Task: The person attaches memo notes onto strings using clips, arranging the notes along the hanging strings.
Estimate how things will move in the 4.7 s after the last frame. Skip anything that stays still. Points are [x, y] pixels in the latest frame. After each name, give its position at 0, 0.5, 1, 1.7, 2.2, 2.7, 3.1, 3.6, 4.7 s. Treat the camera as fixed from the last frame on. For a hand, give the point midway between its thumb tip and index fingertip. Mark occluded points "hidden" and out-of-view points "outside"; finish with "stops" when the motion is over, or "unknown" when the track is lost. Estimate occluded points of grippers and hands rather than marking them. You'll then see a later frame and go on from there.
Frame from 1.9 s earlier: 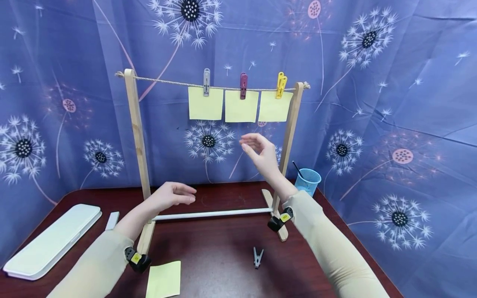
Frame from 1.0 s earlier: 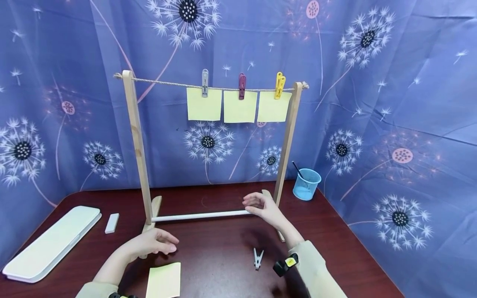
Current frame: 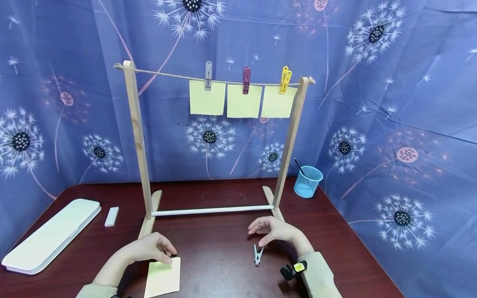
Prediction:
gray clothespin: [258, 255] [258, 255] [256, 254] [244, 239] [243, 240] [243, 241] [243, 241] [243, 241] [245, 229]
right hand: [256, 237] [258, 247] [257, 248] [249, 234] [248, 236] [251, 236] [250, 238] [251, 239] [250, 225]

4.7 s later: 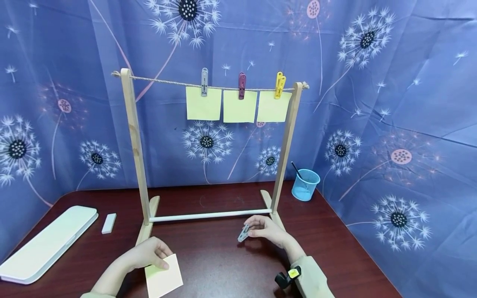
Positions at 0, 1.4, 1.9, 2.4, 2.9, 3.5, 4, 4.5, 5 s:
yellow memo note: [163, 276] [164, 259] [168, 208] [167, 169] [164, 136] [164, 106] stops
gray clothespin: [244, 233] [221, 188] [204, 162] [187, 128] [175, 85] [162, 60] [158, 60] [160, 67] [163, 75]
left hand: [173, 265] [171, 248] [170, 200] [162, 161] [153, 125] [154, 96] stops
right hand: [249, 229] [224, 183] [207, 159] [189, 126] [176, 84] [163, 55] [156, 52] [158, 58] [161, 64]

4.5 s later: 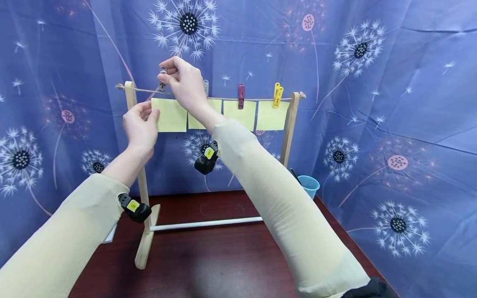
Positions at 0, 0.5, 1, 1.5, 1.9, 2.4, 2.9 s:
gray clothespin: [162, 79] [165, 87] stops
left hand: [159, 105] [158, 105] [157, 104] [159, 105] [160, 109] [163, 117] [166, 133]
right hand: [161, 71] [163, 77] [162, 82] [160, 81] [162, 78] [167, 79] [183, 102]

